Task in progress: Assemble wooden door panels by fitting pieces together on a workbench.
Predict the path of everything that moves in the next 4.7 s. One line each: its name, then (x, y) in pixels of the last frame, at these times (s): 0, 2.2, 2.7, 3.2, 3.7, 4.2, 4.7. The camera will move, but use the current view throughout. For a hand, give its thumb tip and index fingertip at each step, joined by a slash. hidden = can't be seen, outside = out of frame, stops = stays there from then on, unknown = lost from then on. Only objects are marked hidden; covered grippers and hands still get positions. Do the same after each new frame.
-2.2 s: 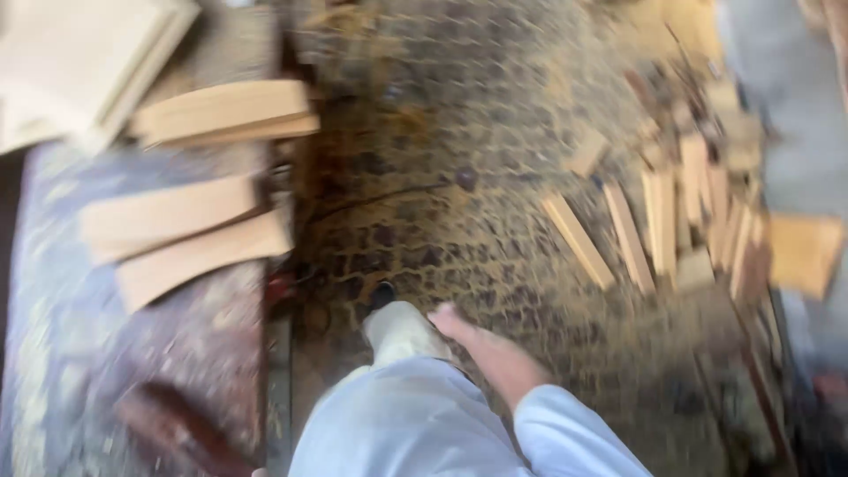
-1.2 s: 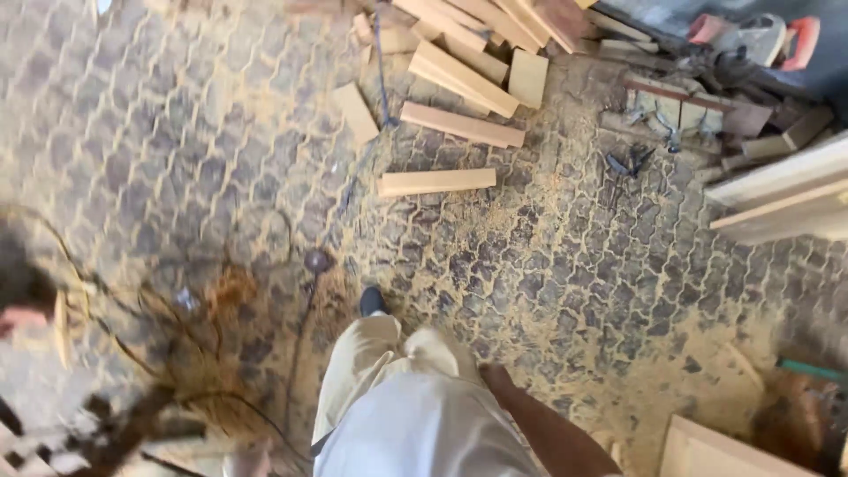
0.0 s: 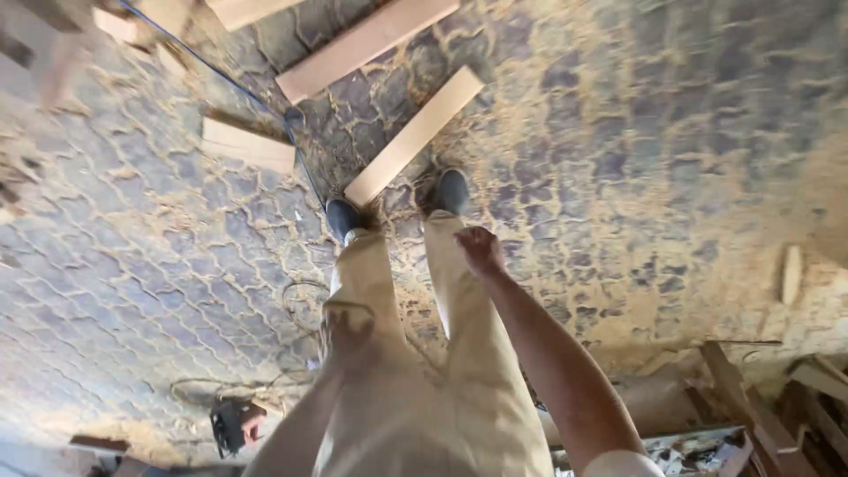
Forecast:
pair of long wooden stiles: (367, 44) hidden hidden outside outside outside outside
grooved wooden stile: hidden hidden (558, 318) (635, 366) (604, 358) outside (627, 476)
grooved wooden stile: hidden hidden (575, 348) (649, 401) (605, 384) outside outside

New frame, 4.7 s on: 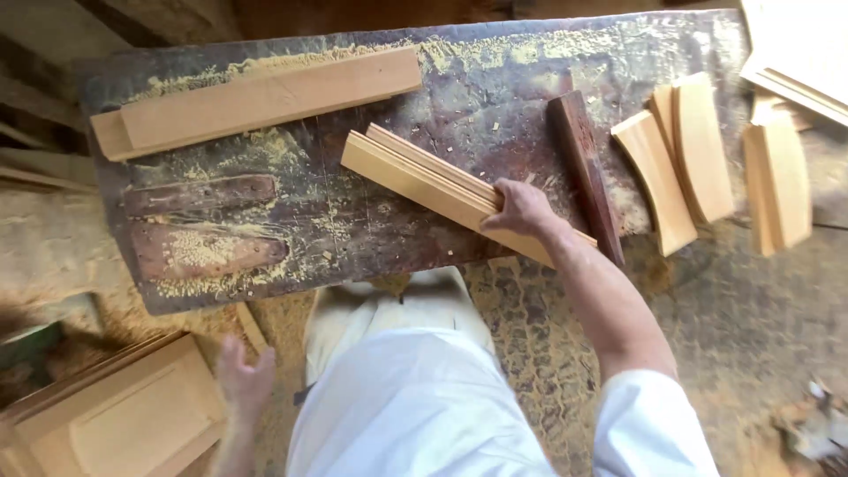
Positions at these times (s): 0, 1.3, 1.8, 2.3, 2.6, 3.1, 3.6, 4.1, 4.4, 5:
grooved wooden stile: (457, 193) (432, 263) (396, 248) (393, 228) (386, 217) (328, 240) (328, 240) (313, 241) (319, 250) (488, 191)
grooved wooden stile: (466, 182) (440, 267) (414, 260) (440, 237) (459, 235) (504, 215) (397, 198) (411, 191) (408, 191) (327, 193)
left hand: (274, 350)/(240, 344) (421, 321)/(424, 283) (400, 283)/(401, 268) (384, 274)/(369, 277) (358, 267)/(360, 269) (323, 281)/(316, 291) (340, 278)/(334, 285) (375, 213)/(368, 183) (421, 213)/(422, 183) (333, 209)/(307, 193)
right hand: (484, 229)/(496, 207) (470, 274)/(434, 255) (415, 277)/(412, 268) (443, 267)/(442, 251) (460, 263)/(459, 250) (507, 240)/(505, 218) (420, 190)/(407, 178) (383, 270)/(370, 229) (391, 277)/(393, 240) (518, 250)/(536, 214)

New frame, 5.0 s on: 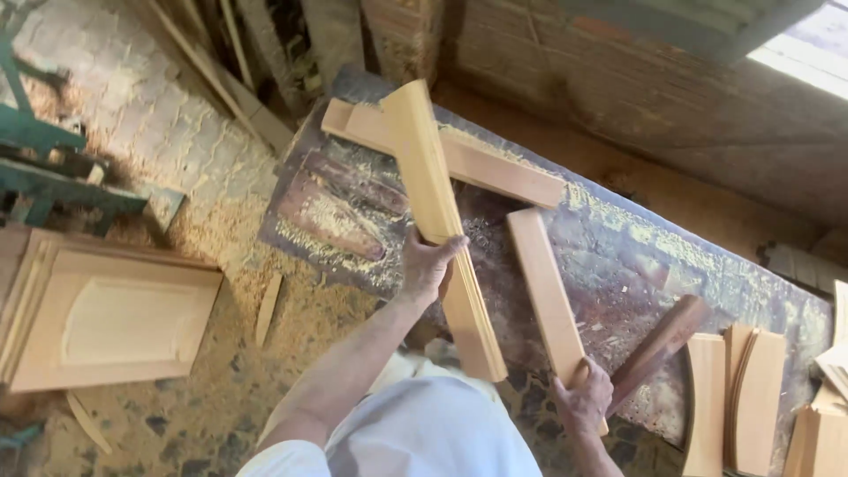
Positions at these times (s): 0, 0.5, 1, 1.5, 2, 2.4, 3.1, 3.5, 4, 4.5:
grooved wooden stile: (554, 311) (551, 295) (551, 295) (551, 295) (551, 295) (554, 302) (594, 296) (601, 293) stops
grooved wooden stile: (444, 232) (434, 272) (440, 265) (413, 230) (386, 235) stops
left hand: (465, 242)/(443, 222) (404, 280)/(410, 282) (293, 385)/(277, 397) (305, 354)/(293, 357) (309, 347)/(290, 341) (442, 348)/(428, 326) (581, 334)/(563, 321) (546, 351)/(527, 335) (575, 368)/(553, 354) (659, 406)/(649, 387)
right hand: (554, 375)/(588, 354) (498, 347)/(507, 334) (500, 334)/(516, 334) (481, 284)/(493, 269) (437, 369)/(449, 355) (537, 393)/(585, 381) (598, 372)/(645, 348) (589, 363)/(640, 352) (667, 395)/(704, 377) (711, 411)/(744, 386)

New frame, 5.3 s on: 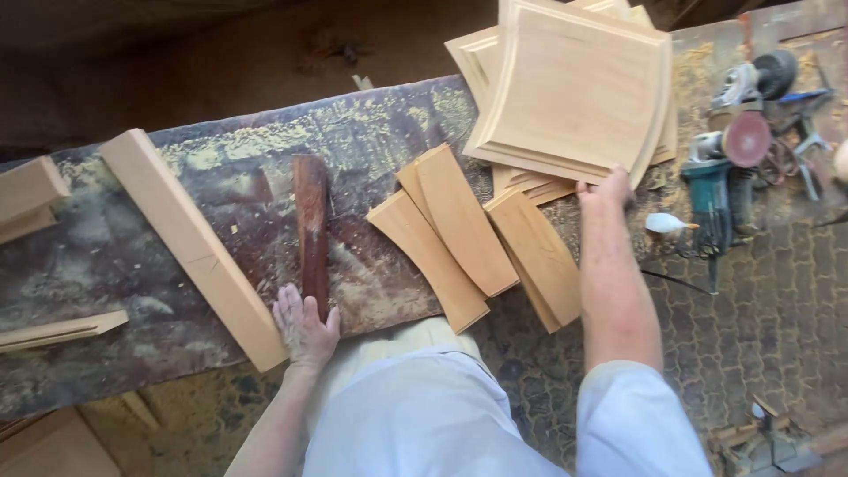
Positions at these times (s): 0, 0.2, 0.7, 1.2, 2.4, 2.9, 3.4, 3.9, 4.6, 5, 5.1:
arched grooved wooden rail: (466, 219) (466, 219) (461, 211) (421, 265) (309, 333) (298, 337) (260, 323) (234, 329) (220, 294) (174, 315) (163, 321)
left hand: (337, 311)/(313, 301) (338, 310)/(313, 299) (336, 312)/(311, 294) (370, 313)/(346, 286) (340, 348)/(307, 333) (328, 349)/(293, 321) (222, 307)/(237, 292) (216, 320)/(207, 301) (228, 299)/(186, 287) (143, 325)/(130, 296) (135, 324)/(127, 295)
right hand: (616, 164)/(618, 175) (550, 179)/(569, 167) (438, 245)/(474, 201) (425, 303)/(417, 242) (350, 328)/(346, 322) (363, 363)/(367, 358) (349, 371)/(327, 343) (355, 351)/(355, 339) (366, 294)/(366, 296) (341, 336)/(342, 325) (320, 350)/(319, 334)

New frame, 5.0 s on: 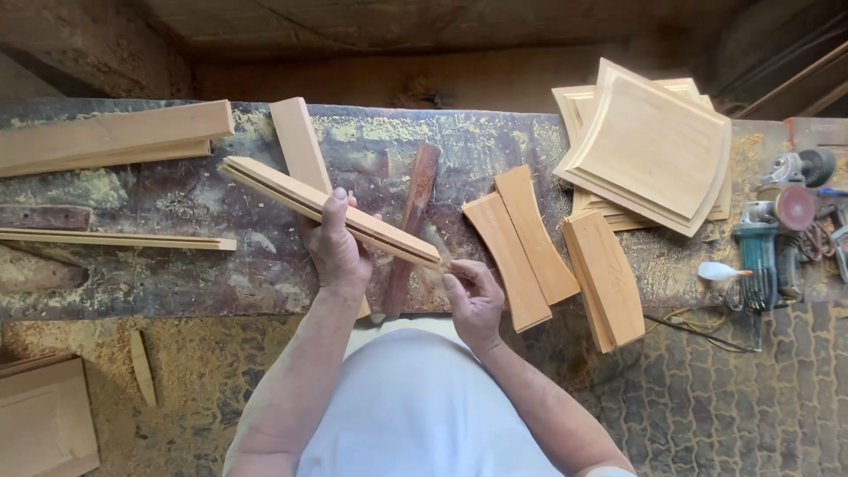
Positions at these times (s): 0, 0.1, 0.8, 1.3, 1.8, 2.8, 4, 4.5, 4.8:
dark reddish wooden bar: (412, 219) (412, 219) (416, 220) (357, 200) (368, 182) stops
arched grooved wooden rail: (335, 213) (327, 214) (207, 251) (248, 274) (407, 215) (430, 240) (440, 223) (440, 223) (450, 241)
raised wooden door panel: (648, 146) (648, 146) (648, 146) (648, 146) (648, 146) (650, 149) (356, 296) (360, 272) (363, 261)
left hand: (343, 194)/(319, 183) (332, 196)/(310, 185) (235, 262)/(229, 245) (257, 281)/(247, 251) (416, 207)/(398, 197) (437, 237)/(428, 254) (297, 328)/(292, 266) unknown
right hand: (452, 273)/(452, 265) (439, 275)/(443, 259) (398, 263)/(425, 245) (378, 256)/(393, 233) (493, 271)/(528, 236) (683, 212)/(667, 221) (427, 302)/(427, 299) (470, 287)/(489, 253) (474, 278)/(474, 262)

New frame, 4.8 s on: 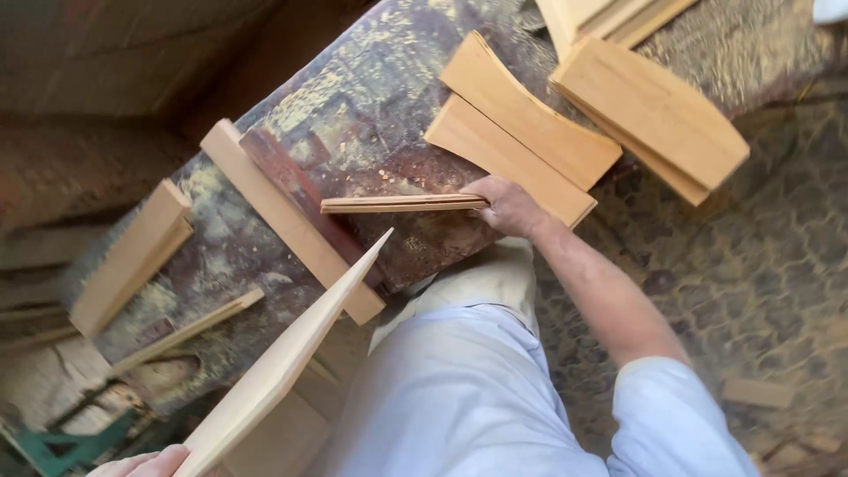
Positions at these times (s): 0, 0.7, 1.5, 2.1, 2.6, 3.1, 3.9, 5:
arched grooved wooden rail: (404, 204) (422, 205) (426, 205) (422, 208) (411, 260) (280, 313) (245, 337) hidden
raised wooden door panel: (293, 306) (316, 265) (312, 261) (353, 251) (406, 254) (392, 218) (360, 226) (311, 223)
right hand: (473, 209)/(463, 193) (483, 213)/(480, 203) (491, 216)/(481, 202) (482, 215)/(480, 200) (478, 282)/(502, 178) (530, 247)/(536, 203) (545, 197)/(532, 163) (457, 229)/(458, 180)

